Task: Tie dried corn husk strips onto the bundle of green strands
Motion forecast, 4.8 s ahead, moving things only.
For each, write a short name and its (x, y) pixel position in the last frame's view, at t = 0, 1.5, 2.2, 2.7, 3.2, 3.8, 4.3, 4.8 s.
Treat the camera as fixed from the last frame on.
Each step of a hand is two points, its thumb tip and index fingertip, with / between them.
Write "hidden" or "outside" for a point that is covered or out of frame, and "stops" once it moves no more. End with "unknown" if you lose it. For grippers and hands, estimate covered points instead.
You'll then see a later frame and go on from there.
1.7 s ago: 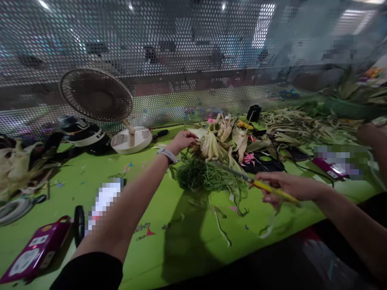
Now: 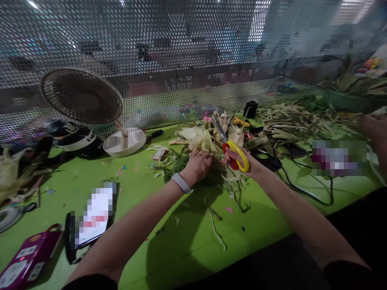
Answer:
scissors with yellow and red handles: (229, 146) hidden (218, 164) stops
wide dried corn husk: (201, 143) (206, 151) (220, 144) (208, 189) (202, 196) (204, 200) (204, 202) (202, 203)
left hand: (210, 169)/(211, 166) (195, 144)/(197, 139) (216, 145)/(214, 144) (195, 175)/(193, 179) (192, 184)/(192, 188) (191, 186)/(192, 188) (191, 189)/(195, 191) (189, 191)/(195, 192)

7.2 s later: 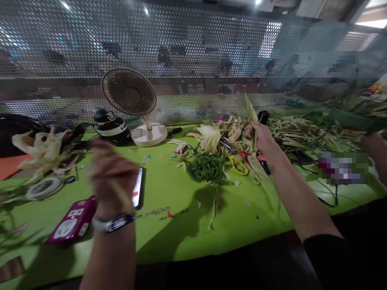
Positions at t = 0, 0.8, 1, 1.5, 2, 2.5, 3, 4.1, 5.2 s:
scissors with yellow and red handles: (235, 157) (235, 157) (235, 157) (235, 159) (244, 147) (258, 151) (244, 160) (229, 172) (232, 168)
wide dried corn husk: (253, 122) (250, 165) stops
narrow corn husk strip: (120, 193) (206, 174) (206, 172) (206, 174) (217, 172) (213, 152) (203, 165) (198, 186) (196, 184)
left hand: (101, 149)/(115, 151) (212, 171)/(212, 174) (211, 171)/(210, 175) (212, 170)/(211, 173) (225, 170)/(221, 173) (218, 143)/(217, 147) (211, 157)/(209, 160) (209, 171)/(209, 175) (203, 170)/(205, 173)
right hand: (250, 118)/(244, 124) (207, 167)/(208, 168) (212, 163)/(210, 163) (241, 168)/(243, 155) (247, 151)/(238, 138) (264, 154)/(257, 147) (245, 169)/(238, 161) (230, 180)/(224, 172) (201, 168)/(198, 169)

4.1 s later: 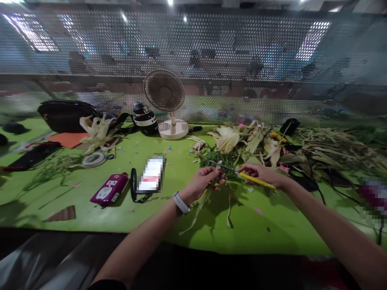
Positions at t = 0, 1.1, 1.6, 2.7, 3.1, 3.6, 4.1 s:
narrow corn husk strip: (210, 183) (209, 180) (208, 183) (212, 174) stops
left hand: (223, 171)/(222, 175) (218, 169)/(218, 172) (215, 167)/(216, 176) (214, 169)/(217, 174) (214, 171)/(217, 176) stops
right hand: (243, 184)/(238, 176) (216, 166)/(213, 167) (220, 174)/(209, 168) stops

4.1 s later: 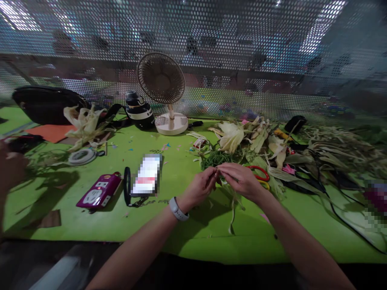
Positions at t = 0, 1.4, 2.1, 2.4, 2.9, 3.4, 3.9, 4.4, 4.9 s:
left hand: (220, 175)/(221, 178) (218, 174)/(218, 181) (218, 179)/(220, 180) (216, 174)/(219, 177) (214, 167)/(214, 173) (216, 170)/(215, 177) stops

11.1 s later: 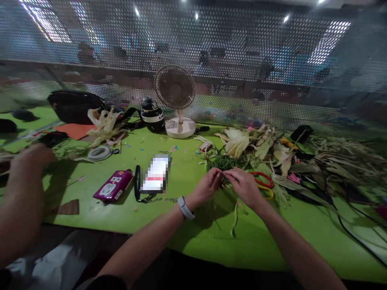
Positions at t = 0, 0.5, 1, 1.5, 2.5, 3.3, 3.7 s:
scissors with yellow and red handles: (260, 181) (260, 181) (260, 181) (260, 181) (260, 181) (253, 178) (262, 192)
narrow corn husk strip: (224, 181) (224, 187) (227, 193) (225, 181) (234, 162) (211, 161) (212, 162)
left hand: (223, 173)/(223, 179) (225, 179)/(217, 187) (224, 187)/(219, 190) (223, 177)/(221, 181) (219, 171)/(217, 173) (212, 162)/(212, 161) (215, 163)/(213, 163)
right hand: (226, 175)/(221, 175) (230, 181)/(222, 182) (227, 186)/(222, 188) (225, 178)/(227, 185) (252, 162)/(247, 157) (265, 186)/(265, 183) (256, 198)/(262, 196)

